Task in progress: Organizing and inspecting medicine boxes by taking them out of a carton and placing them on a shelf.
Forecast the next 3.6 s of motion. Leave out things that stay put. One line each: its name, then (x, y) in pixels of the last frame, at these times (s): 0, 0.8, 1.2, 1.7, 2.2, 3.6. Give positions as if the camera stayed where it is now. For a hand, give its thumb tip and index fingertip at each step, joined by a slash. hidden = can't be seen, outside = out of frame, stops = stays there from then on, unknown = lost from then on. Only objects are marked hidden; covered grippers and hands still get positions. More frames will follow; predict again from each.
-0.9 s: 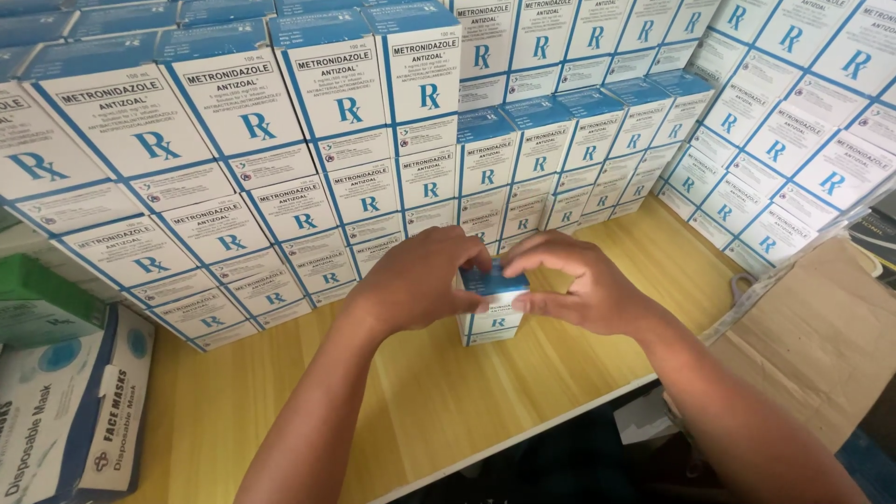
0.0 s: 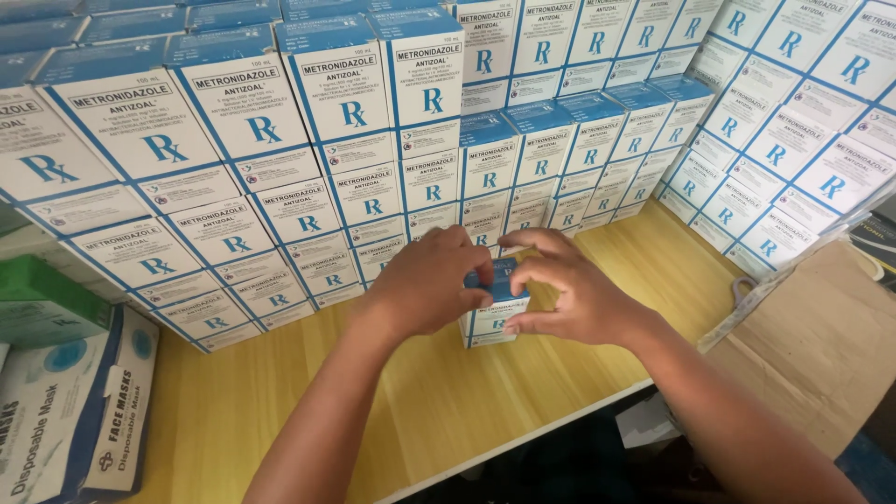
blue and white Metronidazole box: (494, 304) (542, 86) (500, 73) (496, 70) hidden hidden
left hand: (491, 312)/(478, 287) (506, 229)/(497, 161) (502, 216)/(496, 158) (511, 221)/(491, 152) (827, 466)/(857, 358) outside
right hand: (511, 331)/(522, 294) (531, 135)/(584, 24) (502, 111)/(525, 71) (586, 252)/(612, 197) (837, 409)/(844, 369) outside

